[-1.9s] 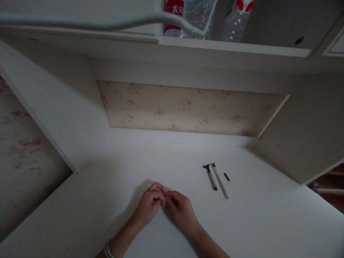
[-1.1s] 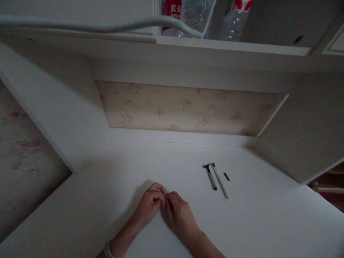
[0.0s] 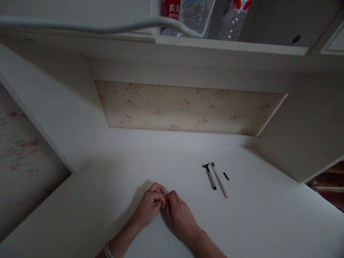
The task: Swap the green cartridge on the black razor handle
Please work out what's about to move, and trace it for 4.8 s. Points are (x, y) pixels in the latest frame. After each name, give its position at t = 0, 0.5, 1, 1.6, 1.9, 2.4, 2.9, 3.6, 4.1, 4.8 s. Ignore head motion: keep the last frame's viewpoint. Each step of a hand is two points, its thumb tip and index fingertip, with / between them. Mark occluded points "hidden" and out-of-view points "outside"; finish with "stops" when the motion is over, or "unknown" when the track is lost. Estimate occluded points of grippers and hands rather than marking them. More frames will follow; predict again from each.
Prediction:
black razor handle: (211, 178) (211, 178) (211, 178) (211, 178) (211, 178) (208, 170) (181, 179) (159, 177) (133, 165) (131, 164)
green razor cartridge: (205, 165) (205, 165) (205, 165) (205, 165) (205, 165) (206, 166) (179, 162) (161, 160) (135, 155) (131, 154)
white toothbrush: (219, 180) (219, 180) (219, 180) (219, 180) (219, 180) (219, 180) (219, 180) (219, 180) (215, 172) (141, 159)
left hand: (158, 204)/(165, 209) (158, 203)/(166, 209) (159, 199)/(164, 202) (158, 197)/(161, 194) (158, 198)/(160, 197) (158, 198)/(160, 196) (166, 195)/(166, 193) (158, 189)/(157, 193) (133, 171)/(131, 175) (130, 170)/(129, 173)
right hand: (166, 202)/(163, 203) (167, 201)/(164, 203) (169, 198)/(166, 200) (173, 193)/(171, 195) (184, 186)/(183, 189) (209, 174)/(209, 169) (182, 174)/(183, 170) (165, 176)/(167, 176) (221, 182)/(219, 180) (140, 171)/(143, 168)

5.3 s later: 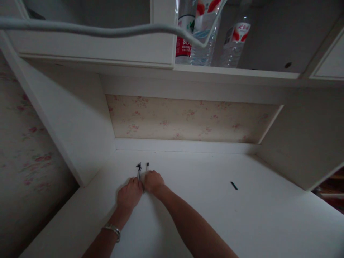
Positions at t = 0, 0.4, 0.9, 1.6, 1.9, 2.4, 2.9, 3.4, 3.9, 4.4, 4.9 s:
green razor cartridge: (234, 186) (234, 186) (235, 185) (163, 175) (153, 174) stops
left hand: (138, 182)/(137, 184) (138, 183)/(136, 185) (139, 184)/(137, 185) (136, 182)/(134, 185) (135, 183)/(134, 185) (134, 182)/(134, 184) (179, 197)/(183, 199) (182, 200)/(184, 204) (182, 201)/(183, 202) stops
right hand: (145, 181)/(148, 179) (206, 170)/(200, 166) (241, 191)/(229, 178) (165, 180)/(163, 170) (154, 179)/(152, 169) (158, 185)/(157, 174) (182, 200)/(177, 204) (183, 204)/(179, 204) (183, 204)/(177, 205) (184, 205)/(177, 207) (184, 206)/(178, 210)

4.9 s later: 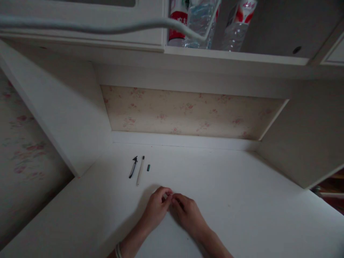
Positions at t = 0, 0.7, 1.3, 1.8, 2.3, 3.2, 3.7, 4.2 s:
right hand: (175, 199)/(169, 202) (174, 201)/(170, 203) (175, 201)/(171, 203) (175, 203)/(171, 204) stops

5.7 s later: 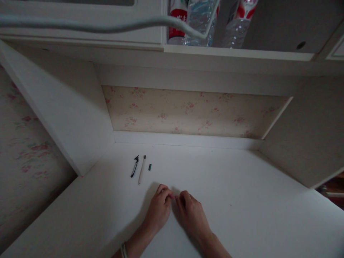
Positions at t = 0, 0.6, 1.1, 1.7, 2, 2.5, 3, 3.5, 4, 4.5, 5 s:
black razor handle: (134, 168) (134, 168) (134, 168) (134, 168) (134, 168) (134, 168) (134, 168) (134, 168) (137, 164) (136, 162) (181, 187)
green razor cartridge: (137, 157) (137, 157) (137, 157) (137, 157) (137, 157) (137, 157) (137, 157) (137, 157) (137, 158) (138, 153) (184, 174)
left hand: (168, 197)/(174, 200) (167, 198)/(174, 200) (168, 199)/(173, 197) (167, 206)/(172, 196) (168, 207)/(174, 197) (167, 207)/(174, 196) (169, 204)/(175, 197) (156, 189)/(159, 188) (138, 165)/(135, 168) (137, 166)/(136, 170) (179, 193)/(182, 193)
right hand: (180, 197)/(179, 202) (183, 200)/(175, 193) (176, 201)/(170, 200) (174, 203)/(168, 207) (175, 204)/(169, 210) (175, 206)/(171, 208) (175, 207)/(171, 207) (176, 202)/(177, 205) (177, 202)/(171, 198) (178, 197)/(173, 193) (186, 186)/(178, 185)

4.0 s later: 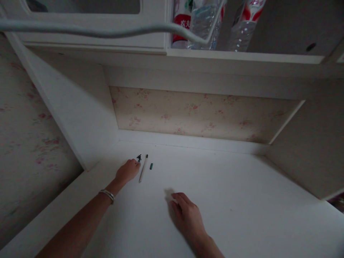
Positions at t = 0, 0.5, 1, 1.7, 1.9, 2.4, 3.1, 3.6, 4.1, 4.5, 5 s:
black razor handle: (139, 162) (138, 161) (179, 187) (178, 207) (175, 209) (176, 210) (182, 201) (185, 177) (181, 174) (179, 178) (179, 178)
green razor cartridge: (139, 156) (140, 152) (183, 174) (175, 186) (172, 188) (173, 190) (166, 184) (169, 191) (168, 191) (167, 189) (170, 193)
left hand: (140, 164)/(137, 167) (139, 165)/(138, 168) (178, 193)/(181, 193) (168, 188)/(176, 185) (167, 189)/(176, 186) (167, 191)/(175, 189) (167, 187)/(170, 182) (172, 197)/(169, 187) (173, 199)/(169, 186) (172, 196)/(169, 184) (174, 200)/(173, 187)
right hand: (176, 202)/(170, 198) (177, 197)/(172, 192) (185, 187)/(178, 185) (178, 194)/(174, 203) (176, 195)/(171, 205) (176, 197)/(174, 209) (183, 191)/(177, 194) (185, 178)/(183, 180) (180, 175)/(182, 174) (180, 176)/(180, 177) (174, 191)/(173, 196)

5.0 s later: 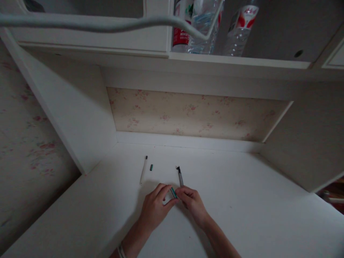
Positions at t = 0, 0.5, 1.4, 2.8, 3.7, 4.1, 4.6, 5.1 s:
green razor cartridge: (174, 193) (178, 199) (166, 184) (162, 180) (163, 180) stops
white toothbrush: (144, 170) (144, 170) (144, 168) (171, 188) (171, 188) (166, 192) (171, 190) (167, 194)
left hand: (176, 200)/(175, 187) (175, 198)/(181, 192) (161, 187)/(165, 180) stops
right hand: (176, 191)/(175, 196) (179, 196)/(180, 202) (141, 179)/(141, 174) (174, 200)/(169, 207) (174, 200)/(170, 210) (171, 202)/(169, 213) (173, 201)/(172, 211) (171, 202)/(169, 214)

